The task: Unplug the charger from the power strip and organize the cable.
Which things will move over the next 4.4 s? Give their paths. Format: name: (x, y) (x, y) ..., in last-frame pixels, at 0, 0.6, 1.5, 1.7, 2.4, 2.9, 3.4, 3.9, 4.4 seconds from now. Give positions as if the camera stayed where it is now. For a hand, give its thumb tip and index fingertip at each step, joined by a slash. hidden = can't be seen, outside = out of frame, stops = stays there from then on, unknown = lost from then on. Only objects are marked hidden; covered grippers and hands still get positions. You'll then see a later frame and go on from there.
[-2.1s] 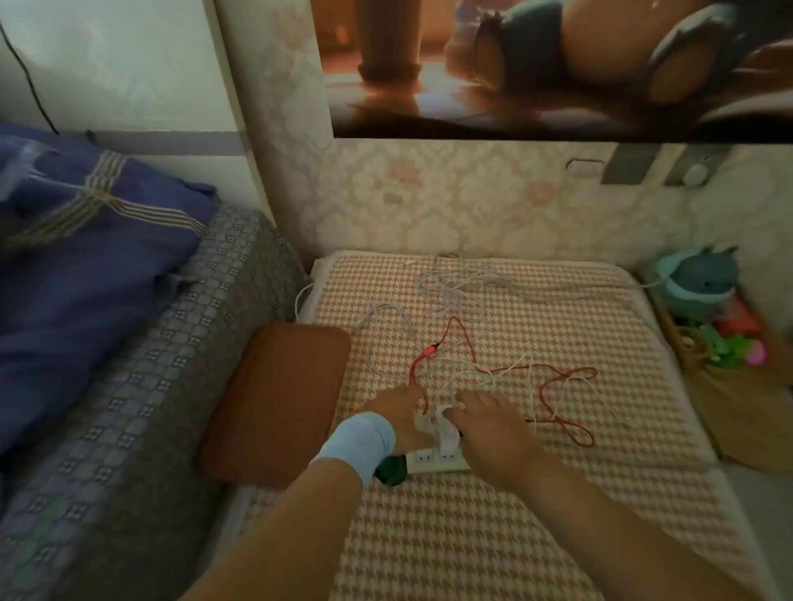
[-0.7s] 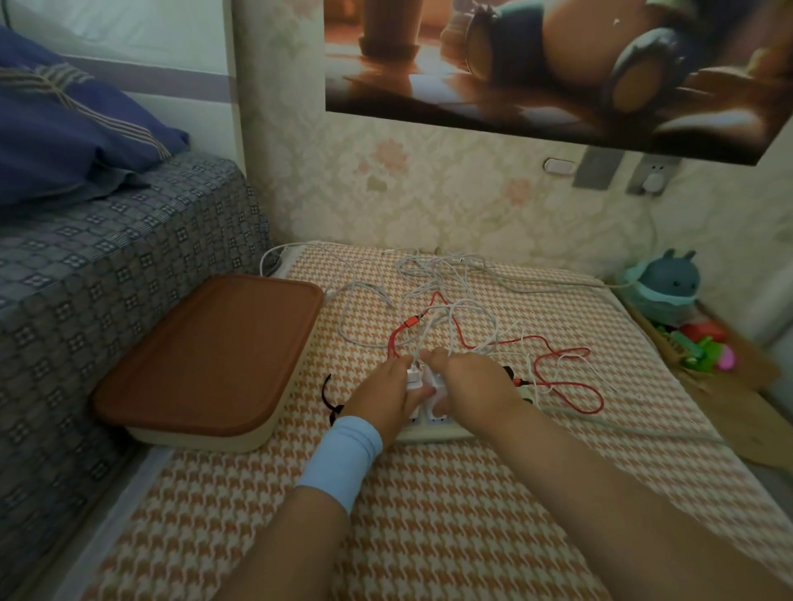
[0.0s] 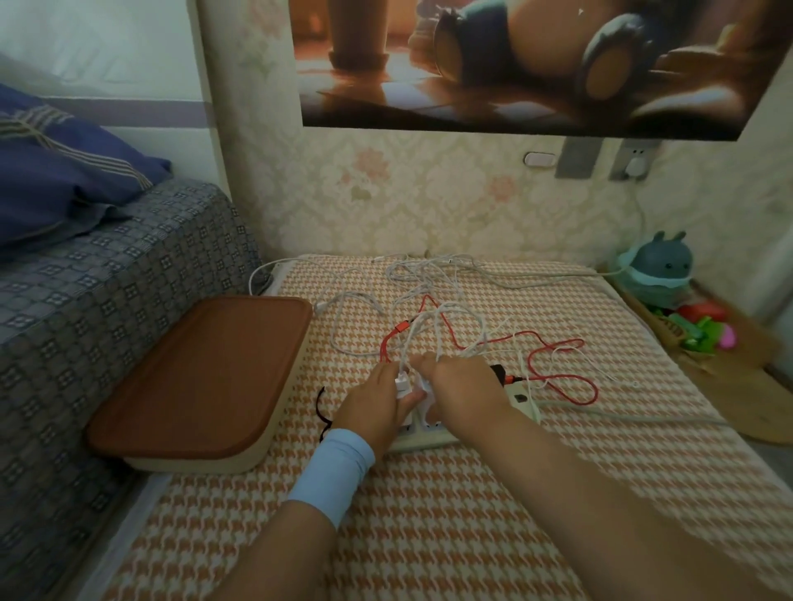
white 90W charger: (404, 393) (384, 473) outside outside outside stops
white charging cable: (357, 326) (411, 360) (373, 417) (353, 429) (375, 401) (386, 418) (323, 380) (369, 439) (345, 369)
left hand: (417, 375)/(405, 367) (424, 454)/(399, 410) (401, 437)/(388, 424) (345, 411)/(369, 412) (302, 433)/(270, 495) (378, 471)/(370, 491) (208, 396)/(210, 427) (186, 429)/(209, 382) (260, 400)/(220, 471)
right hand: (431, 405)/(412, 352) (423, 398)/(403, 369) (373, 504)/(368, 537) (366, 471)/(365, 480) (401, 462)/(421, 486) (389, 503)/(406, 517) (350, 473)/(370, 519) (390, 466)/(386, 446) (405, 464)/(403, 440)

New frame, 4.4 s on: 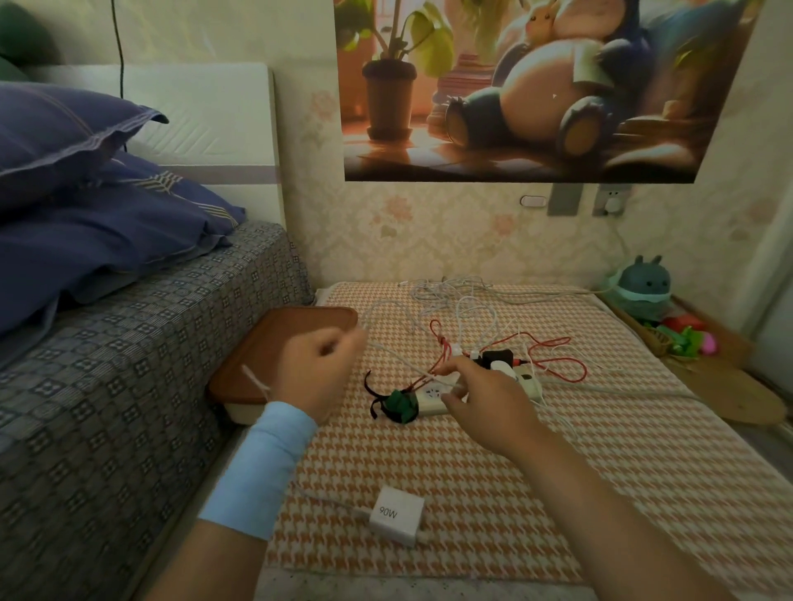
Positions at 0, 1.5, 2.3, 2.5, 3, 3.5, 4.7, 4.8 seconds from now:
white charging cable: (387, 354) (275, 326) (353, 364) (271, 349) (371, 350) (364, 338) (345, 347) (342, 348)
red multi-head cable: (441, 342) (441, 342) (441, 342) (441, 342) (441, 342) (475, 406) (457, 418) (450, 404)
left hand: (360, 327)/(338, 366) (360, 365)/(388, 338) (301, 336)/(298, 350) (376, 356)/(393, 343) (385, 345)/(357, 360) (334, 320)/(317, 338) (390, 375)/(351, 402) (376, 378)/(343, 405)
right hand: (441, 393)/(439, 378) (441, 383)/(452, 418) (441, 392)/(450, 422) (439, 391)/(468, 421) (458, 396)/(485, 417) (475, 392)/(494, 416) (451, 400)/(444, 399) (467, 384)/(454, 386)

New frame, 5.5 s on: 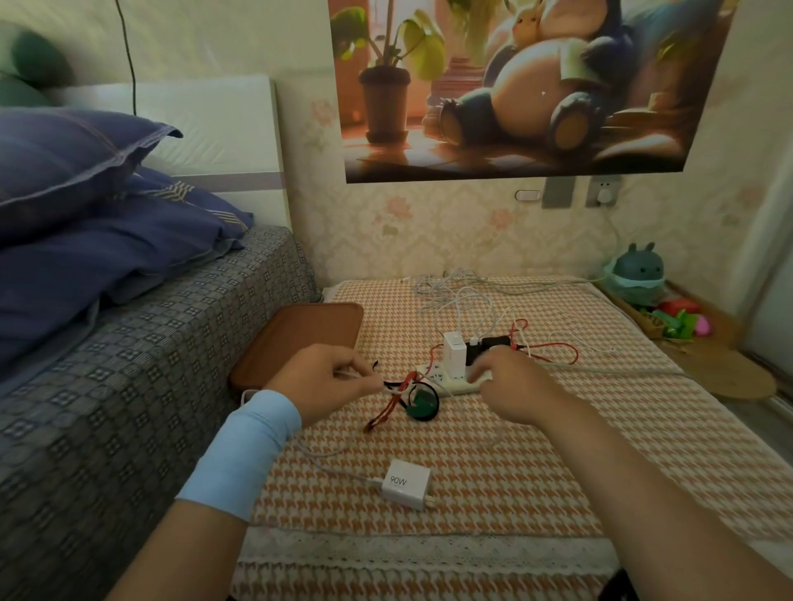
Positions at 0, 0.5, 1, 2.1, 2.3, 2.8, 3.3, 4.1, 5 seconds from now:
white charging cable: (353, 378) (334, 362) (322, 374) (319, 352) (316, 354) (297, 361) (328, 329) (353, 388) (314, 378)
red multi-head cable: (415, 378) (414, 391) (428, 385) (456, 389) (419, 383) (406, 324) (426, 354) stops
left hand: (380, 380)/(372, 386) (339, 385)/(333, 396) (368, 424)/(380, 428) (371, 345)/(391, 355) (381, 349)/(397, 363) (364, 349)/(376, 361) (317, 330)/(326, 341) (334, 384)/(343, 399) (411, 409)/(434, 411)
right hand: (489, 381)/(468, 377) (422, 391)/(424, 393) (441, 372)/(446, 387) (461, 375)/(447, 380) (421, 377)/(423, 388) (416, 350)/(409, 336) (433, 349)/(446, 382) (406, 401)/(411, 423) (514, 417)/(505, 414)

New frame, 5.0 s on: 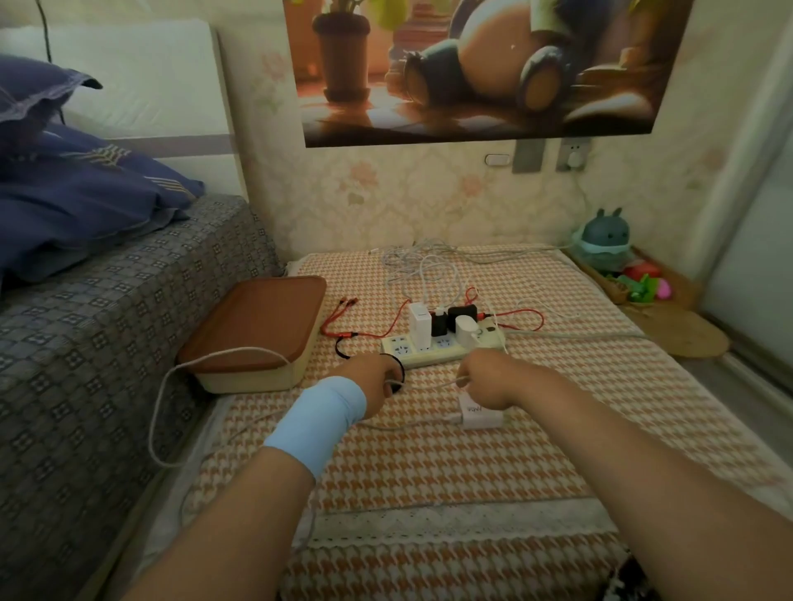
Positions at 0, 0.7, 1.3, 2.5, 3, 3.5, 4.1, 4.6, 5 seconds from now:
white charging cable: (266, 356) (263, 418) (263, 427) (331, 432) stops
bundle of green and black cable ties: (392, 372) (392, 372) (392, 372) (344, 352) (348, 350) (357, 345) (356, 338) (360, 357) (360, 357)
black cable tie: hidden (388, 373) (388, 373) (387, 340) (385, 342) (381, 339) (410, 361) (432, 381) (442, 355)
left hand: (371, 384)/(397, 384) (372, 437)/(364, 431) (400, 427)/(394, 423) (353, 346)/(336, 342) (359, 354)/(368, 352) (361, 354)/(372, 360) (354, 337)/(365, 318) (410, 383)/(421, 376) (419, 450)/(427, 409)
right hand: (477, 386)/(469, 384) (422, 425)/(439, 422) (427, 423)/(472, 420) (397, 332)/(397, 343) (394, 327)/(391, 340) (375, 356)/(372, 352) (433, 368)/(426, 372) (464, 378)/(445, 373) (448, 398)/(443, 409)

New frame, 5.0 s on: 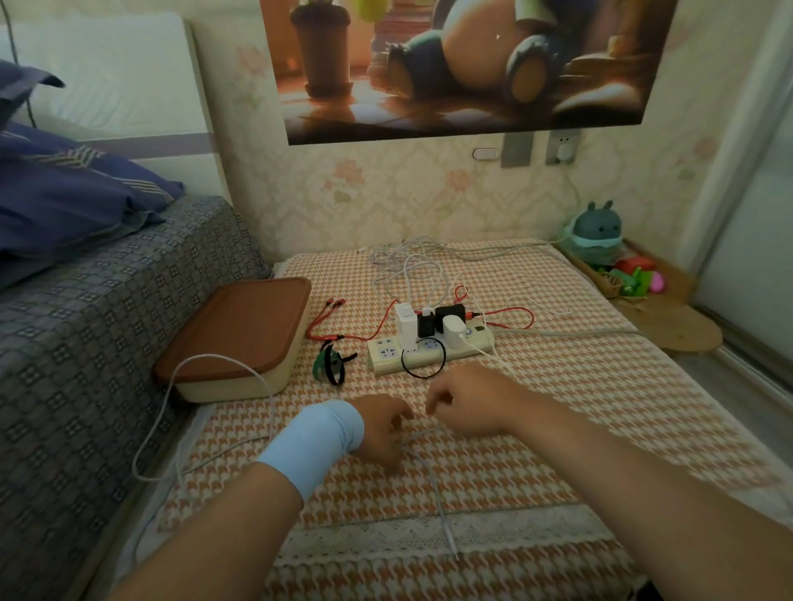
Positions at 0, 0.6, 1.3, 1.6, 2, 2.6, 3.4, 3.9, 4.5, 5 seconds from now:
white 90W charger: (474, 417) (474, 417) (477, 420) (479, 421) (493, 405) (454, 436) (475, 428) (508, 432) (474, 429) (495, 431)
white charging cable: (254, 437) (404, 428) (401, 391) (376, 371) (352, 286) (357, 317) (364, 369) (365, 342) (400, 385) (373, 354)
left hand: (403, 458)/(413, 414) (388, 433)/(404, 431) (393, 389)/(402, 407) (372, 398)/(365, 410) (313, 309)/(324, 320) (306, 274)/(317, 282) (392, 351)/(406, 334) (242, 287)/(231, 319) (398, 374)/(388, 355) (332, 332)/(332, 340)
right hand: (432, 403)/(428, 415) (449, 394)/(453, 401) (415, 397)/(409, 404) (437, 358)/(428, 381) (447, 323)/(456, 349) (369, 397)/(386, 410) (400, 358)/(407, 384) (414, 397)/(426, 426) (382, 376)/(400, 406) (404, 409)/(409, 429)

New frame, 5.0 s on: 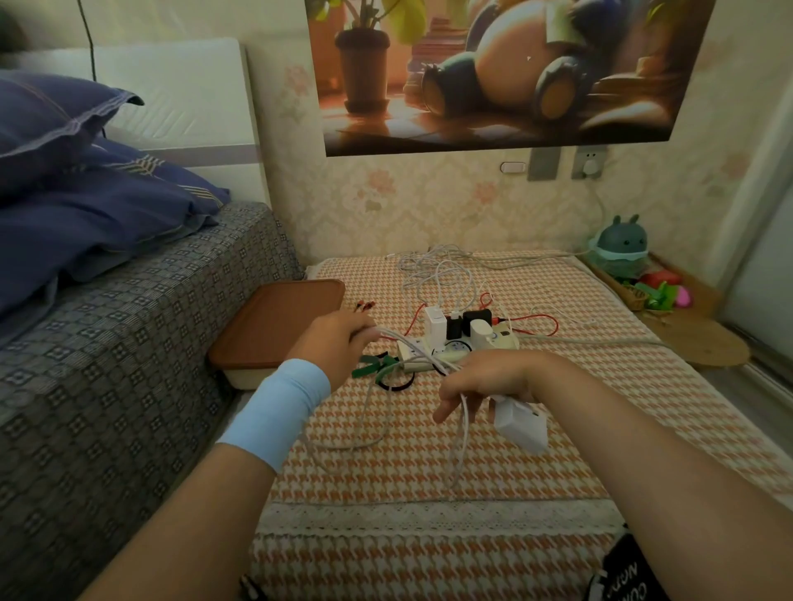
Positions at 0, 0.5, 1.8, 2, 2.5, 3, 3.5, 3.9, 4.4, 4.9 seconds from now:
white 90W charger: (522, 425) (476, 434) (503, 387) (500, 413) (475, 436) (487, 443) (494, 450) (491, 429) (468, 409) (465, 402)
white charging cable: (409, 349) (419, 358) (382, 327) (372, 340) (408, 343) (402, 353) (427, 394) (418, 389) (410, 353) (413, 348)
left hand: (375, 327)/(374, 334) (399, 369)/(394, 294) (371, 345)/(369, 352) (361, 314)/(375, 320) (370, 293)/(385, 298) (356, 309)/(363, 318) (425, 420)/(433, 354) (411, 405)/(395, 417) (409, 363)/(406, 364) (430, 345)/(429, 354)
right hand: (438, 400)/(442, 419) (425, 369)/(427, 396) (451, 321)/(448, 343) (426, 339)/(433, 381) (388, 406)/(426, 401) (418, 414)/(434, 424) (430, 426)/(436, 433) (427, 399)/(441, 411) (422, 365)/(432, 385) (424, 343)/(426, 329)

